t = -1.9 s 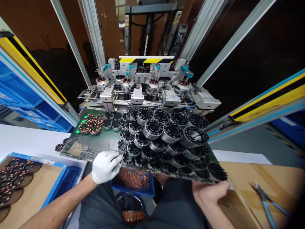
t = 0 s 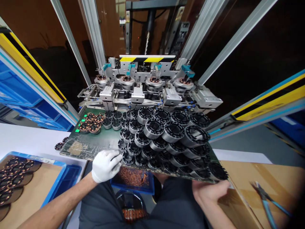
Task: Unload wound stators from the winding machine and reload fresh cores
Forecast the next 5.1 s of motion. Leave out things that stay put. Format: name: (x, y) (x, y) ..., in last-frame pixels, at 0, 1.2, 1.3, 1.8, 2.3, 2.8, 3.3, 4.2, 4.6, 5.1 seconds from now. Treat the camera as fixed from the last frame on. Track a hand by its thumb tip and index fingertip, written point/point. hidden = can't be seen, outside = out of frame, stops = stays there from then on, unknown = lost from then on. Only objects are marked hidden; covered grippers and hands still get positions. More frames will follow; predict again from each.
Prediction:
right hand: (221, 177)/(227, 169) (220, 177)/(225, 169) (221, 177)/(226, 169) (220, 177)/(225, 168) (221, 176)/(222, 168) (220, 176)/(220, 169) (221, 176)/(222, 169) (221, 176)/(223, 167) (221, 176)/(225, 167) (220, 177)/(226, 169)

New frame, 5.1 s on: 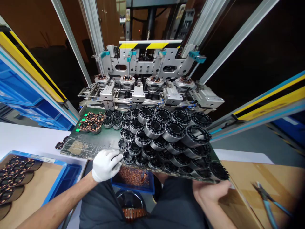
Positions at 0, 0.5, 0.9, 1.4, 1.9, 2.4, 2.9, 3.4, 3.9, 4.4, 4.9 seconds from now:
right hand: (221, 177)/(227, 169) (221, 176)/(223, 168) (221, 176)/(223, 167) (221, 176)/(225, 168) (223, 176)/(224, 167) (220, 177)/(224, 169) (222, 176)/(224, 167) (222, 176)/(225, 167) (220, 175)/(223, 169) (221, 175)/(221, 166) (223, 176)/(224, 167)

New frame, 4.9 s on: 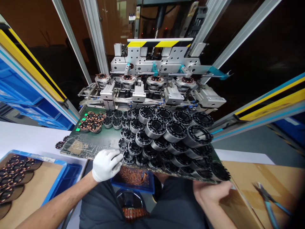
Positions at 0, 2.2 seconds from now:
right hand: (224, 177)/(225, 167) (221, 174)/(206, 166)

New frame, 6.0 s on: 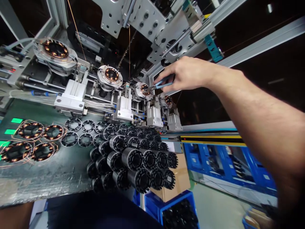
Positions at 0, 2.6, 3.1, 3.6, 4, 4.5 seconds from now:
blue-handled cutting pliers: (163, 83) hidden outside outside (175, 181) outside
right hand: (160, 90)/(159, 79) (29, 67)/(24, 53) unknown

